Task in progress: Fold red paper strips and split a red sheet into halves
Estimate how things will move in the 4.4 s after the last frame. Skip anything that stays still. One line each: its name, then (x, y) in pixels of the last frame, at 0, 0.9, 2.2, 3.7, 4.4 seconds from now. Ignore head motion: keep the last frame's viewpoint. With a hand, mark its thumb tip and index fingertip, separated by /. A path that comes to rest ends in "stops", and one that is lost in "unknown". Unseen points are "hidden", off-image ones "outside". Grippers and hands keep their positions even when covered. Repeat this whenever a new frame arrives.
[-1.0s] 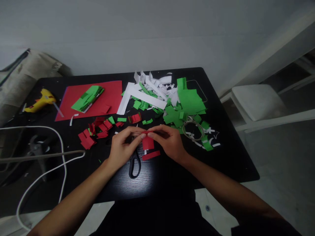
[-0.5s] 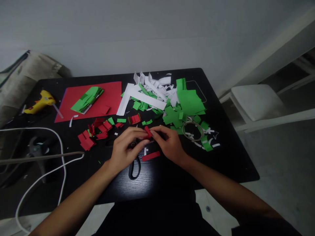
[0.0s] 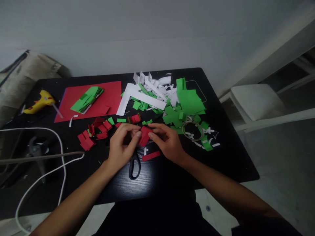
left hand: (139, 133)/(141, 129) (143, 134)/(142, 133) (145, 138)/(144, 131) (144, 136)/(144, 131) (143, 136)/(143, 131)

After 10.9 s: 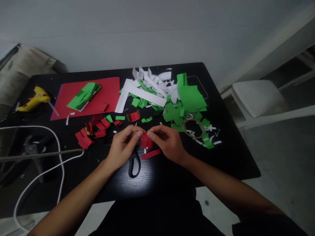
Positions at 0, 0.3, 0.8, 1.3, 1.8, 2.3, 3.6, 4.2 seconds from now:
small folded red paper piece: (147, 140) (147, 140) (145, 141) (146, 136) (145, 124) (147, 130) (143, 136) (143, 130)
left hand: (141, 133)/(144, 134) (141, 133)/(144, 133) (141, 134)/(142, 134) (140, 134)/(142, 133) (141, 134)/(141, 131) (141, 134)/(142, 128) (145, 138)/(139, 129) (144, 134)/(139, 127)
right hand: (147, 135)/(148, 135) (148, 134)/(148, 134) (147, 135)/(147, 134) (149, 133)/(147, 132) (148, 133)/(150, 130) (148, 134)/(152, 128) (146, 138)/(144, 131) (147, 134)/(151, 130)

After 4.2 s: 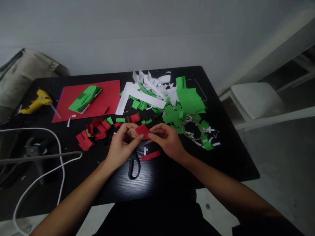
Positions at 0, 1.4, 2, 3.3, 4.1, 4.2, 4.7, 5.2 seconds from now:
small folded red paper piece: (143, 132) (145, 137) stops
left hand: (144, 135)/(139, 129) (141, 136)/(143, 134) (140, 135)/(144, 136) (143, 135)/(141, 132) (142, 136)/(142, 134) (142, 136)/(142, 133) (143, 137)/(143, 133) (143, 135)/(145, 134)

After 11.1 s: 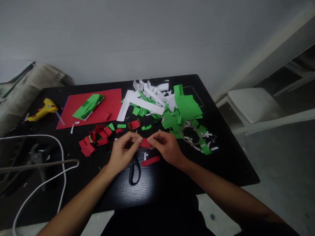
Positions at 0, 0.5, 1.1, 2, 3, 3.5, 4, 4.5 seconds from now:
small folded red paper piece: (145, 143) (144, 138) (146, 135) (149, 136) (148, 139) (150, 140) stops
left hand: (142, 139)/(142, 141) (145, 143)/(144, 132) (145, 142)/(142, 131) (137, 133)/(137, 129) (140, 137)/(138, 133) (142, 138)/(142, 135) stops
right hand: (147, 139)/(149, 142) (147, 141)/(147, 134) (152, 134)/(150, 127) (154, 129)/(149, 129) (150, 132)/(143, 139) (149, 134)/(145, 138) (149, 133)/(148, 138) (150, 139)/(148, 139)

